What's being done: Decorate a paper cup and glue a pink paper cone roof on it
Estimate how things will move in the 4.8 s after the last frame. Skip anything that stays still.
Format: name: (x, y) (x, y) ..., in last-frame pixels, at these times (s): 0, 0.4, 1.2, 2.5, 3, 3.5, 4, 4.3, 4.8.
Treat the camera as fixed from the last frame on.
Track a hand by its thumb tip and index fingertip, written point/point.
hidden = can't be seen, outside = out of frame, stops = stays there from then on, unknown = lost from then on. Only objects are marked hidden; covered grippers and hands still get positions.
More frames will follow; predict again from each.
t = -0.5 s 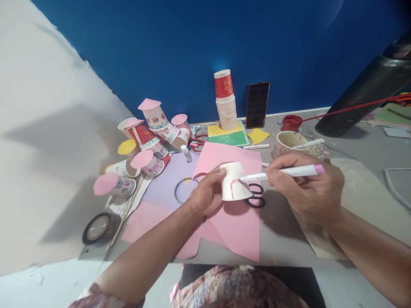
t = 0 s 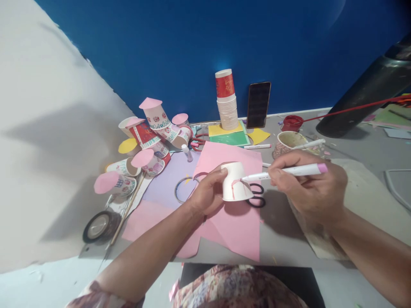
white marker with pink end: (286, 173) (284, 173) (287, 173) (284, 172) (283, 173) (281, 181) (281, 179) (282, 176) (286, 179)
right hand: (272, 168)/(272, 179) (273, 170)/(273, 179) (274, 169)/(275, 180) (273, 168)/(273, 177) (271, 171)/(271, 182) (266, 177)/(266, 187) (268, 178)/(268, 189) stops

